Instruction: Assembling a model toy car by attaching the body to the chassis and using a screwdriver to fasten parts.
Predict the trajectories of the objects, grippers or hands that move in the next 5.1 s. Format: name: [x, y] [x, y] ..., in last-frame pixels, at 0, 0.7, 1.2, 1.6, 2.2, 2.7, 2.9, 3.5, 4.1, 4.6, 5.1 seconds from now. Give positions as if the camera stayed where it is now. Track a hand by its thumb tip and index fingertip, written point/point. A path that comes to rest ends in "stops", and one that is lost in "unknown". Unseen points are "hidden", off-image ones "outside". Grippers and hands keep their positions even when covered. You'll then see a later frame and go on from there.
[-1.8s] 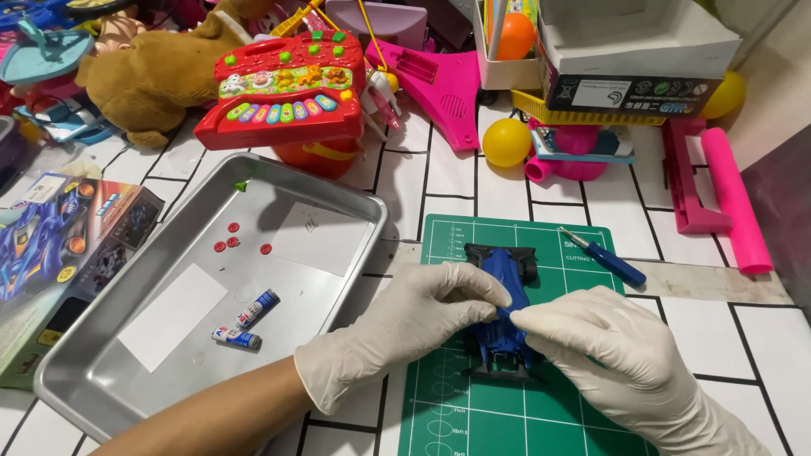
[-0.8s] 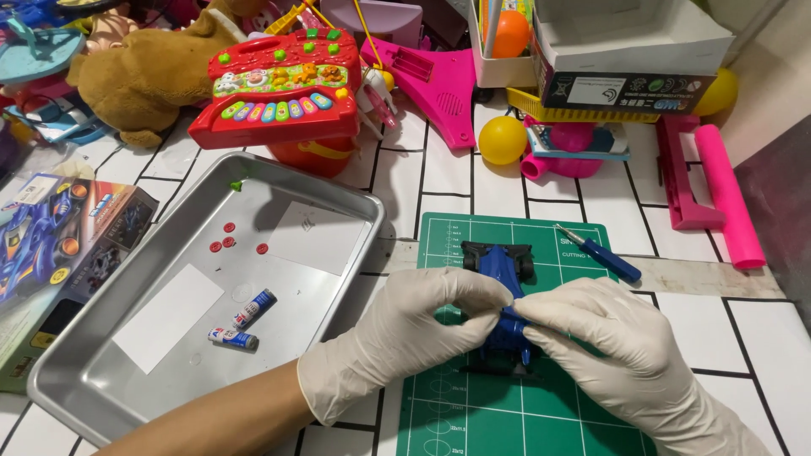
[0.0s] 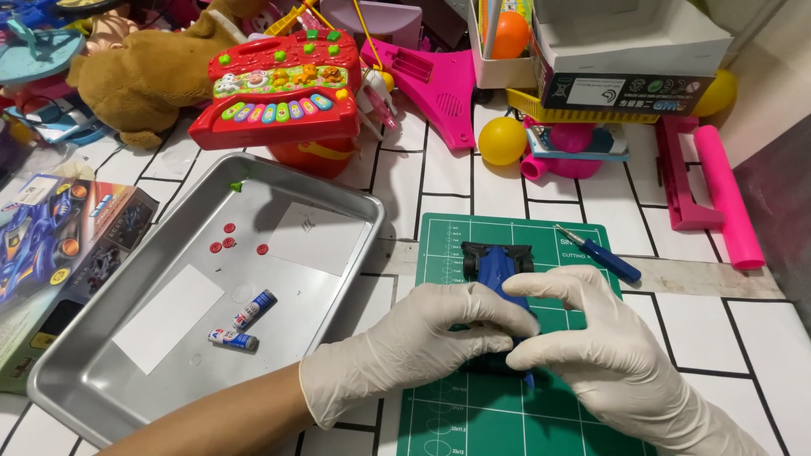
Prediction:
left hand: [509, 346]/[529, 331] [490, 308]/[504, 306] [493, 339]/[503, 254] [507, 353]/[503, 267] [504, 348]/[500, 264] stops
right hand: [533, 345]/[507, 363] [526, 338]/[518, 318] [539, 330]/[524, 312] [539, 333]/[523, 318] [520, 345]/[510, 317] [512, 344]/[510, 319] [515, 343]/[510, 320] [512, 360]/[507, 317] [523, 355]/[511, 319] [517, 344]/[515, 324] [529, 339]/[509, 324]

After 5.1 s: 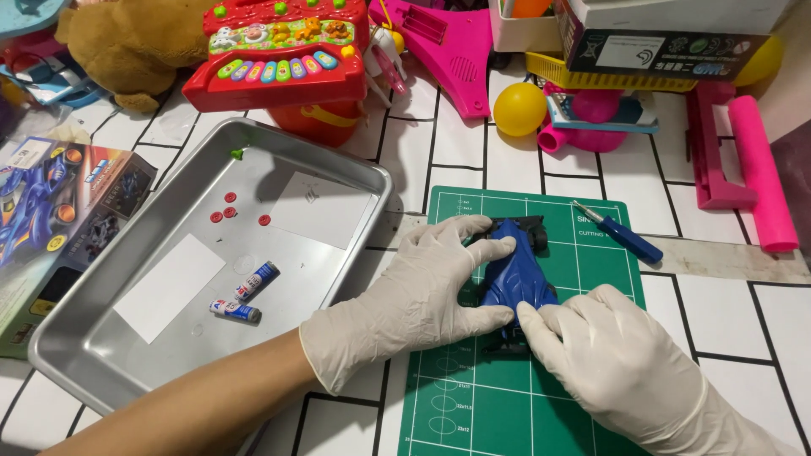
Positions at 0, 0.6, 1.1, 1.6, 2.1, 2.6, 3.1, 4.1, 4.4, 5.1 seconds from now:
right hand: [541, 320]/[521, 304] [518, 329]/[527, 303] [522, 323]/[523, 301] [522, 318]/[529, 304] [519, 324]/[527, 304] [532, 314]/[526, 301] [531, 324]/[525, 301] [527, 322]/[528, 304] [534, 319]/[531, 303] [528, 314]/[529, 298]

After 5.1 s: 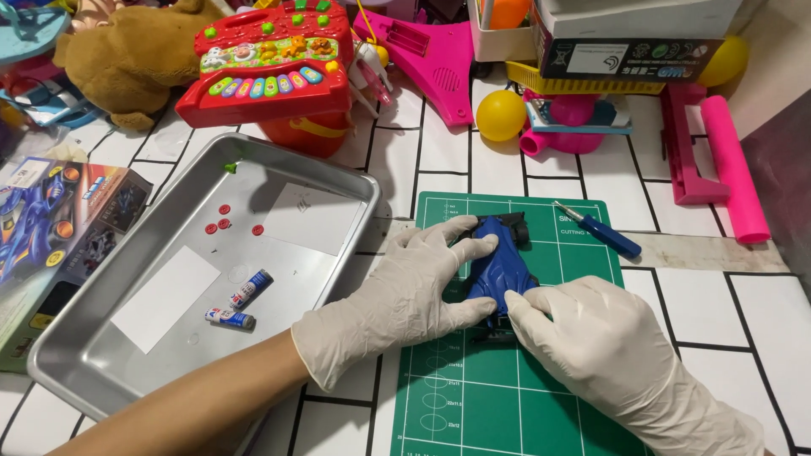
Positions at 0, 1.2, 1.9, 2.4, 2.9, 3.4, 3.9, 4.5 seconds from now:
left hand: [493, 311]/[493, 242] [497, 315]/[492, 232] [497, 338]/[502, 255] [503, 333]/[498, 270] [503, 332]/[498, 273] [503, 330]/[497, 273] [511, 313]/[500, 246] [208, 229]/[221, 216]
right hand: [511, 309]/[511, 293] [553, 280]/[543, 262] [532, 299]/[529, 278] [532, 299]/[528, 278] [532, 299]/[529, 280] [532, 302]/[526, 281] [537, 303]/[531, 280] [567, 280]/[560, 260]

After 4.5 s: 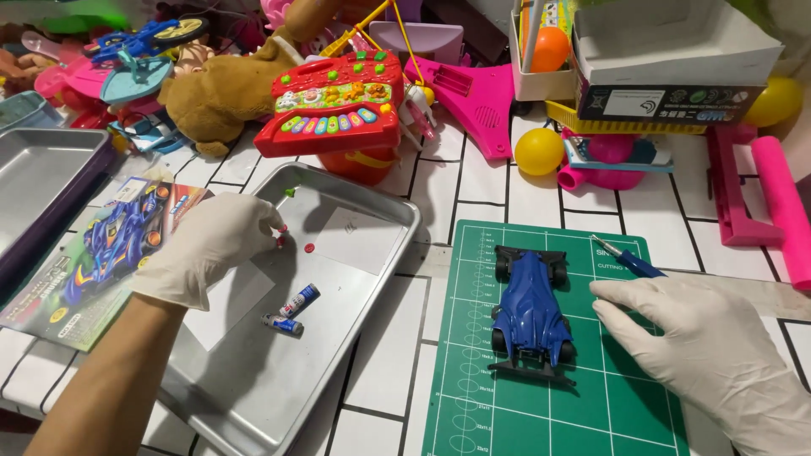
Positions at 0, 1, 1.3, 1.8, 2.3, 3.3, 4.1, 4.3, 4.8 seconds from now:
small red roller: [278, 239] [375, 274] [481, 354] [485, 363] stops
small red roller: [285, 225] [285, 225] [285, 225] [285, 225] [285, 225] [285, 225] [285, 223] [330, 241] [547, 325]
left hand: [268, 242]/[279, 231] [368, 246]/[400, 262] [473, 371]/[491, 354] [480, 384]/[495, 362] [485, 382]/[500, 360] [475, 377]/[501, 358] [276, 227]/[292, 222] [290, 219]/[299, 212] [542, 324]/[565, 302]
right hand: [603, 311]/[596, 290] [601, 306]/[598, 291] [605, 302]/[602, 289] [601, 308]/[598, 291] [597, 311]/[595, 296] [599, 311]/[596, 297] [605, 308]/[598, 293] [603, 306]/[597, 285] [577, 344]/[583, 289]

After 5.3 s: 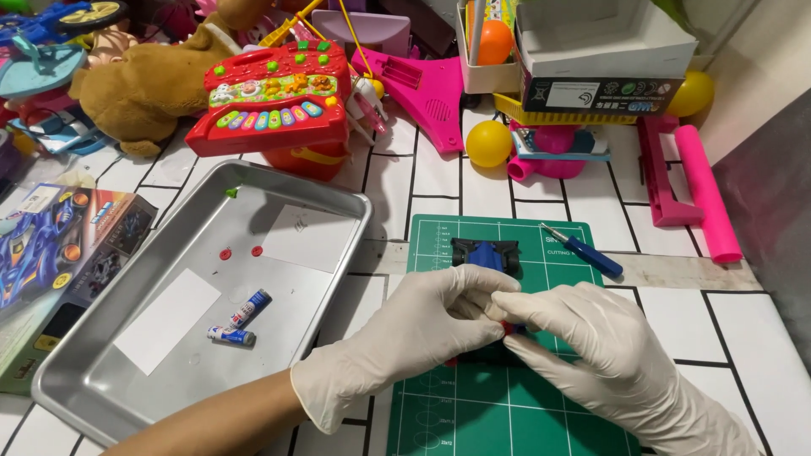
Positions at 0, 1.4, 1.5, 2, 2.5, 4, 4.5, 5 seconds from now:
small red roller: [508, 327] [531, 368] stops
small red roller: [256, 251] [256, 251] [256, 251] [256, 251] hidden [503, 315] [503, 317] [532, 252]
left hand: [502, 329]/[515, 296] [495, 323]/[510, 302] [494, 322]/[508, 302] [495, 323]/[509, 302] [397, 254]/[406, 250] [500, 320]/[511, 272] [500, 322]/[512, 276] [501, 319]/[500, 278]
right hand: [504, 328]/[497, 297] [537, 377]/[527, 359] [537, 377]/[527, 361] [526, 378]/[517, 369] [545, 356]/[544, 336] [509, 329]/[514, 311] [501, 324]/[501, 304] [534, 259]/[539, 242]

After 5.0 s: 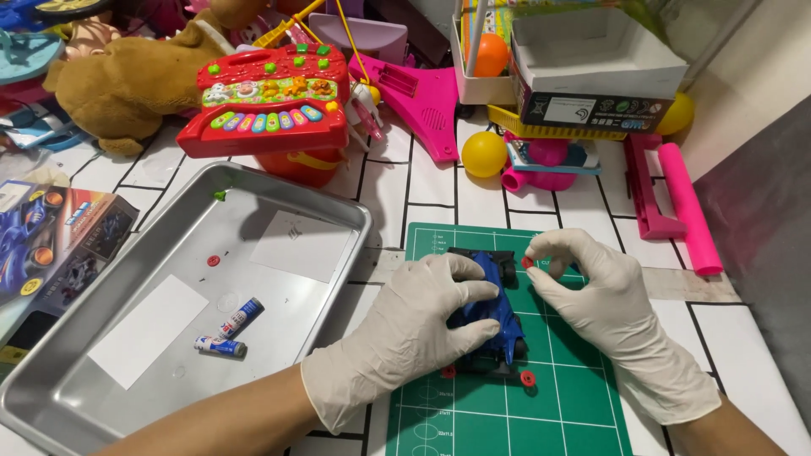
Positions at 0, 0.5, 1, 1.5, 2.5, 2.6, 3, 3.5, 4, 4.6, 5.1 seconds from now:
small red roller: [527, 262] [514, 250] stops
small red roller: [213, 261] [213, 261] [213, 261] [213, 261] [224, 257] [258, 262] [442, 290] [445, 241] [450, 245] stops
left hand: [496, 329]/[494, 287] [498, 329]/[496, 289] [497, 329]/[495, 289] [471, 275]/[469, 256] [198, 263]/[229, 258] [212, 262]/[229, 249] [442, 298]/[459, 262] [442, 248]/[457, 228] [446, 252]/[464, 226] [440, 251]/[464, 230] [425, 234]/[468, 228]
right hand: [528, 269]/[534, 253] [523, 258]/[517, 241] [515, 256]/[506, 245] [548, 243]/[540, 225] [554, 241]/[546, 228] [556, 245]/[546, 227] [514, 284]/[517, 263] [530, 271]/[525, 253] [530, 269]/[526, 251] [537, 266]/[530, 249] [568, 244]/[564, 224]

